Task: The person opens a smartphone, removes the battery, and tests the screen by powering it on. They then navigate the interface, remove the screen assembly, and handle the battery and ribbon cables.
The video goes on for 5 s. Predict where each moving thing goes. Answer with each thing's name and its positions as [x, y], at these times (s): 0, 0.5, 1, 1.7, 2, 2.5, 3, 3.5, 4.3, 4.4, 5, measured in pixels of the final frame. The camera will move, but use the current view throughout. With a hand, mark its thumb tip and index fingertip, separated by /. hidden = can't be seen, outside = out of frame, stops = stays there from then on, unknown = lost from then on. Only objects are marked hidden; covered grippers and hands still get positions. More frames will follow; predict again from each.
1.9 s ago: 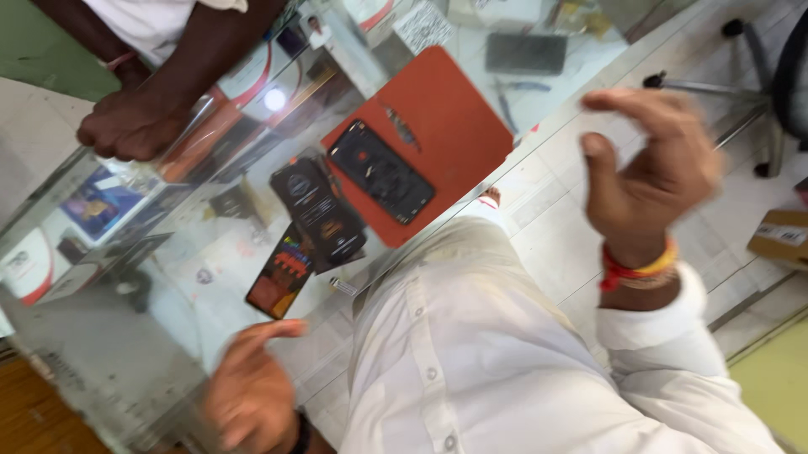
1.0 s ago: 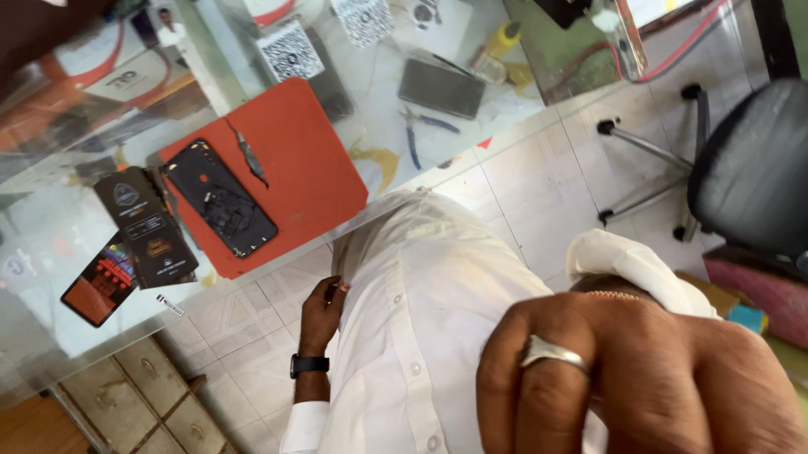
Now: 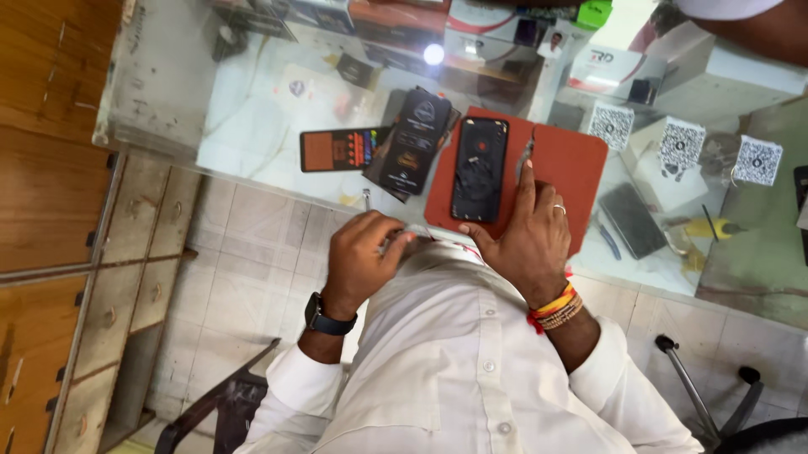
black phone back cover: [480, 169] [478, 161] [519, 170] [627, 176] [660, 176] stops
smartphone with exposed battery and new screen: [415, 141] [415, 141] [420, 131] [423, 132] [422, 131] [421, 119] [476, 162] [494, 172] [494, 174] [493, 175] [497, 169]
left hand: [412, 233]/[401, 230] [382, 241]/[371, 235] [433, 164]/[404, 109] [439, 159]/[397, 104] [441, 160]/[396, 105] [442, 146]/[404, 91] [450, 144]/[516, 134] [468, 130]/[534, 143] [471, 135]/[533, 160] [472, 136]/[534, 160] [483, 150]/[519, 147]
right hand: [463, 227]/[534, 163] [450, 188]/[524, 150] [495, 198]/[578, 164] [596, 200]/[698, 177] [625, 202]/[734, 181] [616, 196]/[717, 184] [635, 185]/[713, 174] [647, 194]/[705, 181] [547, 179]/[557, 172] [544, 176]/[556, 170] [504, 201]/[519, 183]

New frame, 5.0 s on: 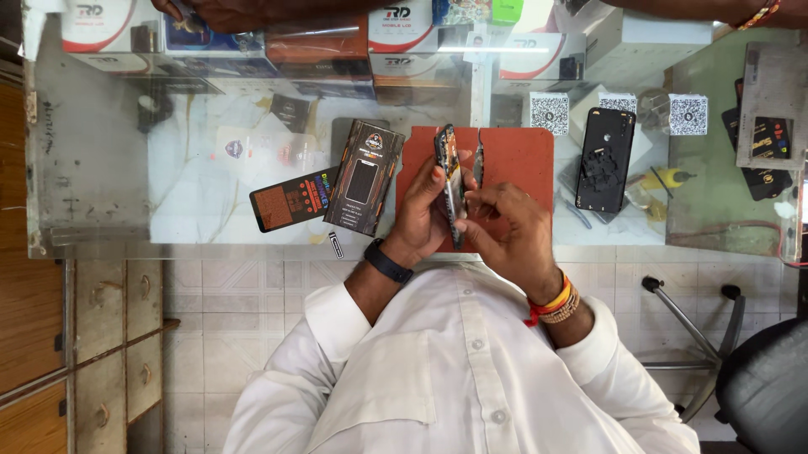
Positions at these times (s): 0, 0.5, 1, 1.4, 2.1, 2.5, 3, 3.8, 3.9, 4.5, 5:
smartphone with exposed battery and new screen: [449, 184] [448, 209] [454, 217] [456, 218] [452, 198] [449, 194] [449, 202] stops
left hand: [431, 169]/[465, 155] [411, 176]/[486, 174] [419, 183]/[487, 184] [424, 184]/[486, 187] [430, 173]/[476, 164] [447, 179]/[441, 160] [456, 177]/[448, 166] [459, 178]/[452, 167] stops
right hand: [463, 216]/[473, 195] [485, 195]/[484, 188] [490, 199]/[487, 196] [492, 197]/[489, 196] [479, 194]/[479, 186] [466, 196]/[464, 191] [471, 200]/[466, 192] [473, 197]/[469, 193] stops

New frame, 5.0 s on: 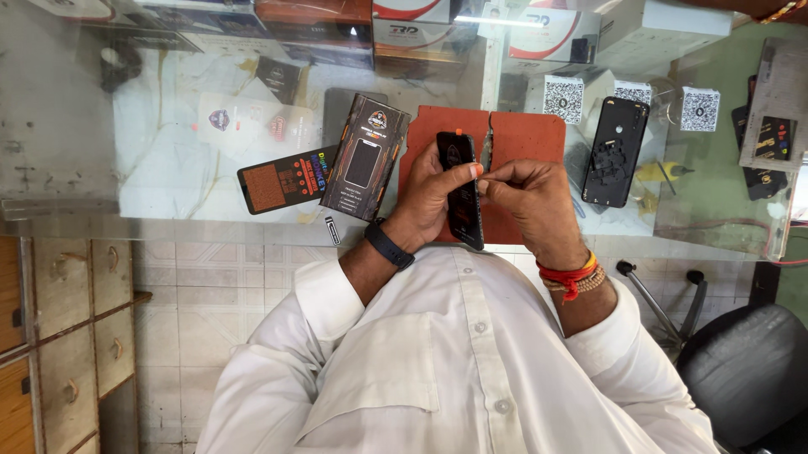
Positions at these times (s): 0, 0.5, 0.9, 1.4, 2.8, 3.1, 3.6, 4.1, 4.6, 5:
smartphone with exposed battery and new screen: [461, 190] [463, 188] [462, 190] [461, 193] [480, 163] [481, 148] [489, 140] [494, 140] [489, 136] [488, 136]
left hand: [474, 167]/[466, 152] [478, 162]/[470, 145] [477, 164]/[469, 147] [482, 168]/[470, 148] [439, 121]/[512, 137] [443, 111]/[507, 127] [449, 97]/[518, 120] [448, 105]/[519, 123] [436, 103]/[518, 115] [440, 105]/[517, 120]
right hand: [486, 185]/[482, 182] [491, 182]/[488, 177] [491, 183]/[487, 179] [489, 187]/[488, 183] [495, 188]/[491, 177] [484, 208]/[510, 181] [522, 179]/[563, 119] [497, 201]/[532, 147] [469, 216]/[487, 171] [469, 208]/[489, 162]

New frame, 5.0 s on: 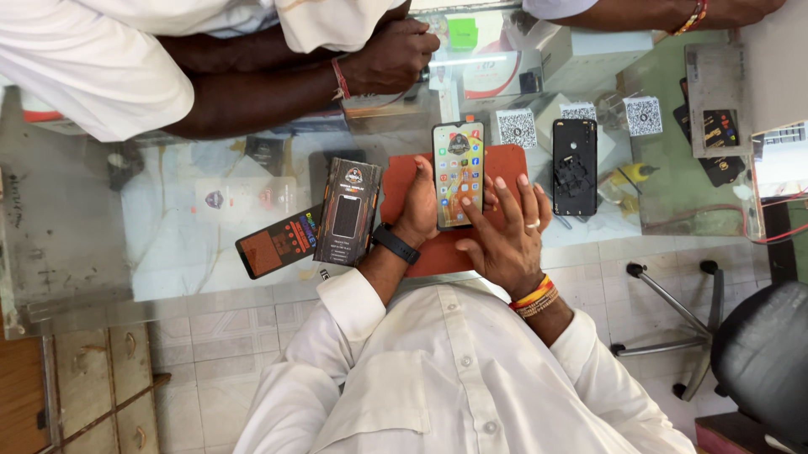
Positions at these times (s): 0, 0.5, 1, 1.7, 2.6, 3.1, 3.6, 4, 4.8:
right hand: [452, 242]/[462, 198] [475, 230]/[499, 185] [500, 375]/[542, 347] [433, 252]/[458, 228] [436, 258]/[463, 229] [443, 249]/[471, 228] [445, 253]/[474, 236] [435, 261]/[463, 238] [441, 264]/[466, 245]

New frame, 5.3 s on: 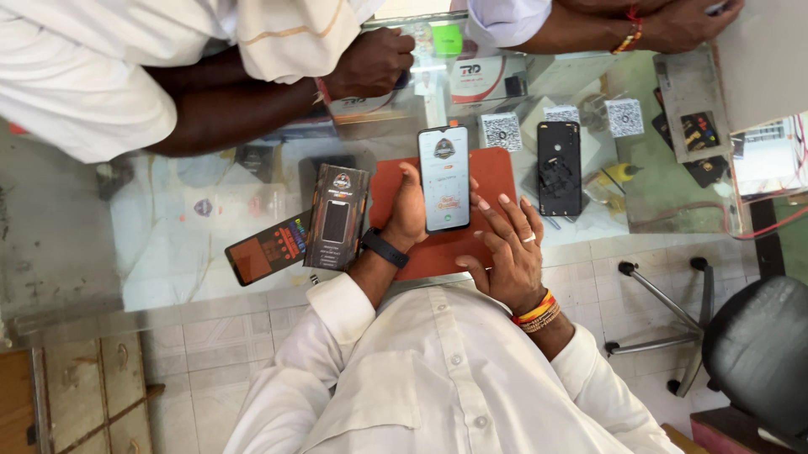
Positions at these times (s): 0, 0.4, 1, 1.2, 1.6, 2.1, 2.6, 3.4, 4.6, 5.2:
smartphone with exposed battery and new screen: [444, 178] [437, 179] [434, 179] [433, 179] [430, 178] [430, 178] [408, 183] [381, 168] [428, 181] [437, 199]
small black box with green stripe and white label: hidden hidden hidden hidden hidden hidden hidden hidden [806, 223] [630, 117]
left hand: [395, 159]/[468, 152] [386, 164]/[461, 159] [384, 170]/[453, 161] [383, 169]/[454, 163] [380, 168]/[446, 157] [381, 166]/[445, 162] [356, 165]/[418, 168] [345, 143]/[395, 126] [387, 167]/[447, 162] [405, 181]/[458, 188]
right hand: [453, 256]/[480, 234] [478, 245]/[498, 234] [545, 198]/[572, 173] [549, 196]/[574, 176] [553, 189]/[575, 176] [500, 243]/[506, 240] [700, 243]/[689, 244] [725, 142]/[767, 144] outside [606, 154]/[638, 144]

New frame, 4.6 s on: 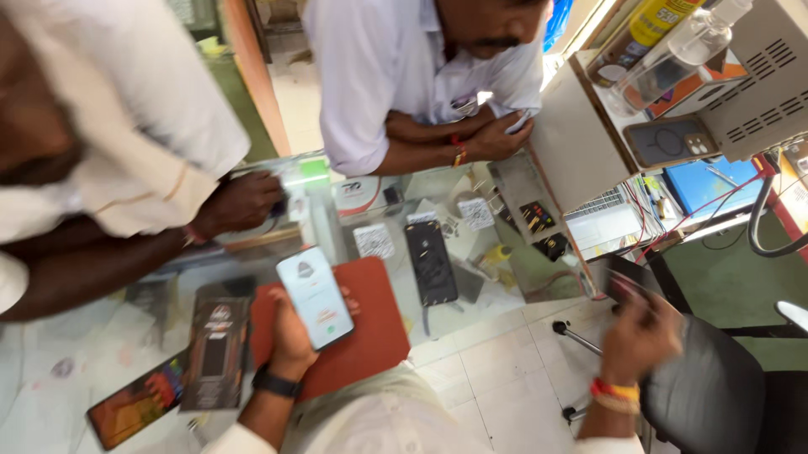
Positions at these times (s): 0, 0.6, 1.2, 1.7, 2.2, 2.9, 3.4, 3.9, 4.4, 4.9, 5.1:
smartphone with exposed battery and new screen: [314, 298] [324, 314] [319, 307] [321, 308] [322, 309] [315, 305] stops
small black box with green stripe and white label: [627, 285] [460, 225] [451, 233] stops
left hand: [268, 293]/[334, 275] [287, 304]/[346, 298] [267, 305]/[339, 282] [269, 302]/[334, 278] [272, 300]/[334, 279] [261, 304]/[336, 277] [260, 306]/[336, 276] [258, 308]/[335, 276] stops
right hand: [639, 294]/[646, 293] [459, 253]/[481, 241] [342, 371]/[344, 324] [332, 354]/[333, 306] [331, 355]/[332, 307] [333, 401]/[330, 358] [336, 392]/[339, 339] [322, 413]/[321, 363] [322, 405]/[323, 358] [318, 401]/[320, 347] [320, 391]/[323, 335]

